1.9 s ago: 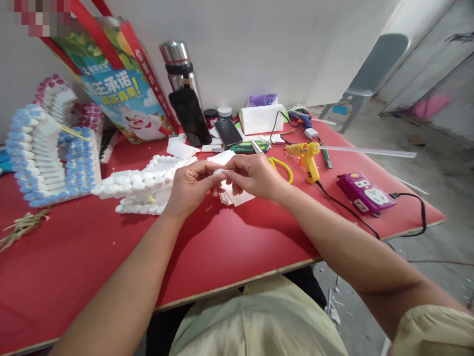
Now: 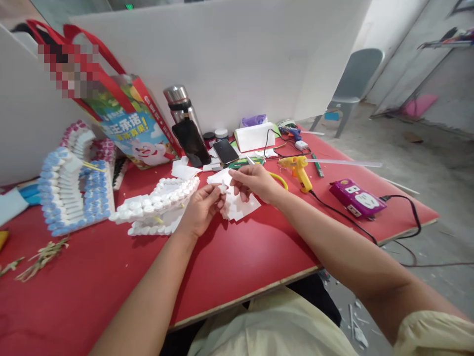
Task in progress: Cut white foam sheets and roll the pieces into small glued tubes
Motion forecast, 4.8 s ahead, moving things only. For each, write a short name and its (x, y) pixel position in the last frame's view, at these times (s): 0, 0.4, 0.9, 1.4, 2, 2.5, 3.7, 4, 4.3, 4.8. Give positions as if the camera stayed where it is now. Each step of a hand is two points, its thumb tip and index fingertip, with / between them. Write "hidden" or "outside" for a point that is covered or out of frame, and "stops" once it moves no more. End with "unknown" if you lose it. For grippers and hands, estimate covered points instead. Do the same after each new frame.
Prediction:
yellow hot glue gun: (298, 168) (298, 168) (298, 168) (298, 168) (298, 168) hidden (252, 188) stops
left hand: (224, 189)/(226, 190) (222, 190)/(223, 190) (227, 192)/(232, 193) (214, 188)/(217, 186) (212, 187)/(217, 189) (217, 189)/(221, 189) (215, 193)/(218, 192) stops
right hand: (226, 173)/(234, 186) (224, 180)/(228, 185) (222, 185)/(230, 187) (226, 186)/(233, 193) (298, 192)/(313, 197) unknown

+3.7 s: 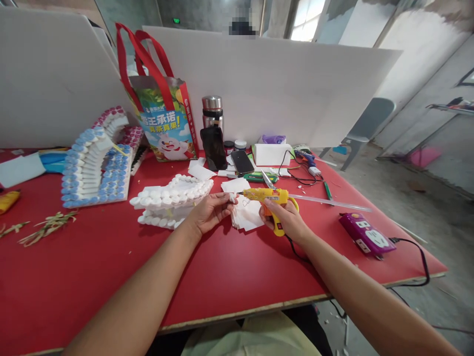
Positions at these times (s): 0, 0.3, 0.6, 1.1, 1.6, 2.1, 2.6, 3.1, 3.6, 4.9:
yellow hot glue gun: (273, 201) (271, 201) (271, 201) (271, 201) (272, 200) (271, 200) (275, 199) (271, 200) (269, 201) (309, 188)
left hand: (231, 198)/(234, 198) (232, 199)/(235, 198) (233, 199)/(235, 199) (232, 199)/(235, 200) (232, 199)/(237, 199) (232, 199)/(235, 199) (237, 195)/(236, 199) (242, 196)/(239, 199) (241, 196)/(238, 197) (245, 199)/(242, 197)
right hand: (266, 200)/(263, 217) (263, 201)/(264, 220) (262, 201)/(264, 220) (262, 200)/(268, 221) (263, 201)/(267, 221) (263, 201)/(269, 222) (266, 200)/(271, 221) (262, 202)/(268, 222) (260, 204)/(267, 223) (299, 185)/(300, 200)

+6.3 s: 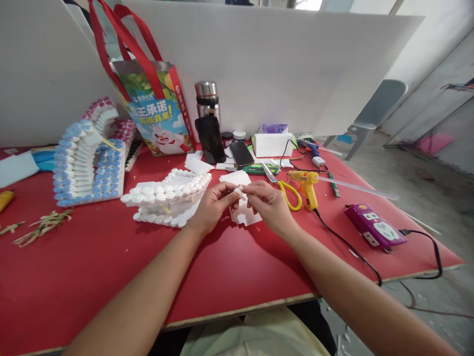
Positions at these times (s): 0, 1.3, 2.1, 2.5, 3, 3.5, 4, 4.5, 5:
left hand: (242, 192)/(241, 194) (243, 193)/(239, 198) (247, 196)/(238, 200) (245, 197)/(238, 201) (242, 198)/(237, 202) (243, 198)/(236, 202) (242, 199)/(236, 204) (242, 195)/(237, 198) (243, 196)/(244, 191)
right hand: (250, 197)/(238, 190) (250, 201)/(236, 194) (245, 200)/(239, 198) (248, 201)/(240, 199) (248, 202)/(240, 200) (249, 202)/(242, 202) (245, 204)/(241, 203) (252, 194)/(248, 190) (265, 176)/(269, 189)

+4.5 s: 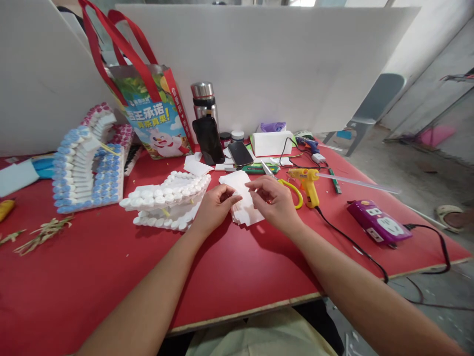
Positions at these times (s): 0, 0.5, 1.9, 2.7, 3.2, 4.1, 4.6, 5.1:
small rolled white foam piece: (237, 194) (241, 192) (235, 190) (235, 188) (230, 185) (229, 188) (233, 193) (235, 191)
scissors with red and yellow handles: (275, 179) (275, 179) (275, 179) (277, 183) (281, 165) (257, 197) stops
left hand: (242, 196)/(236, 198) (242, 196)/(243, 191) (236, 190)/(240, 189) (233, 192)/(233, 184) (229, 187)/(231, 185) (227, 186)/(226, 184) (233, 191)/(234, 190) (233, 190)/(234, 188)
right hand: (251, 194)/(247, 190) (264, 175)/(269, 189) (252, 184)/(259, 196) (282, 200)/(285, 188) (275, 185)/(282, 159) (249, 215)/(256, 195) (248, 214)/(255, 195) (250, 210)/(257, 201)

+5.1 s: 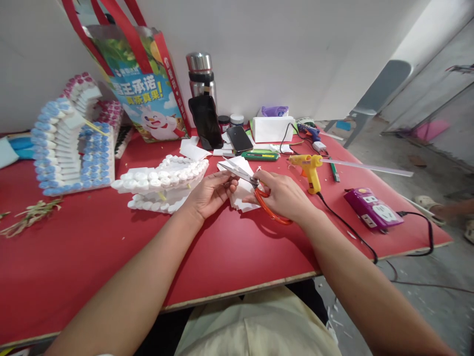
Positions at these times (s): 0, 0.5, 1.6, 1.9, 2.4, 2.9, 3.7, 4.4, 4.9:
small rolled white foam piece: (233, 176) (231, 174) (230, 178) (230, 177) (230, 174) (234, 170) (228, 168) stops
scissors with red and yellow handles: (258, 185) (256, 185) (257, 184) (257, 184) (257, 185) (268, 171) (258, 182) stops
left hand: (232, 175)/(232, 172) (231, 173)/(231, 171) (231, 174)/(229, 176) (230, 174)/(230, 174) (229, 173)/(230, 174) (234, 176)/(233, 165) (232, 176)/(224, 167) (237, 175)/(228, 168) (237, 175)/(223, 170)
right hand: (248, 195)/(256, 186) (247, 194)/(254, 187) (249, 195)/(254, 182) (250, 194)/(255, 182) (250, 194)/(254, 184) (255, 181)/(264, 171) (245, 197)/(254, 180) (244, 196)/(253, 181) (246, 193)/(252, 183)

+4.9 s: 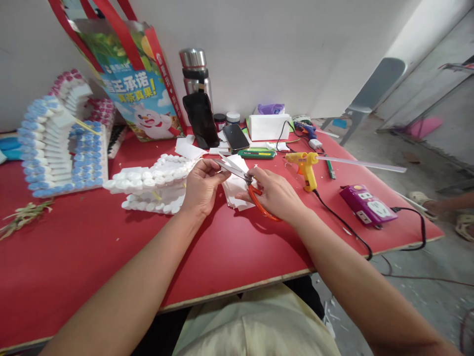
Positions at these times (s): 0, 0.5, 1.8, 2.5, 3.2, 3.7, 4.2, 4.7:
scissors with red and yellow handles: (251, 182) (252, 181) (253, 179) (253, 179) (254, 180) (272, 172) (273, 176) (250, 183)
left hand: (232, 174)/(219, 169) (231, 174)/(218, 169) (226, 171)/(224, 165) (227, 170)/(225, 166) (227, 168)/(227, 167) (227, 165)/(228, 170) (227, 166)/(232, 168) (225, 170)/(216, 171)
right hand: (242, 192)/(248, 181) (242, 190)/(250, 183) (243, 192)/(250, 175) (242, 191)/(250, 175) (245, 188)/(251, 178) (262, 174)/(271, 177) (267, 179)/(275, 177) (243, 199)/(248, 179)

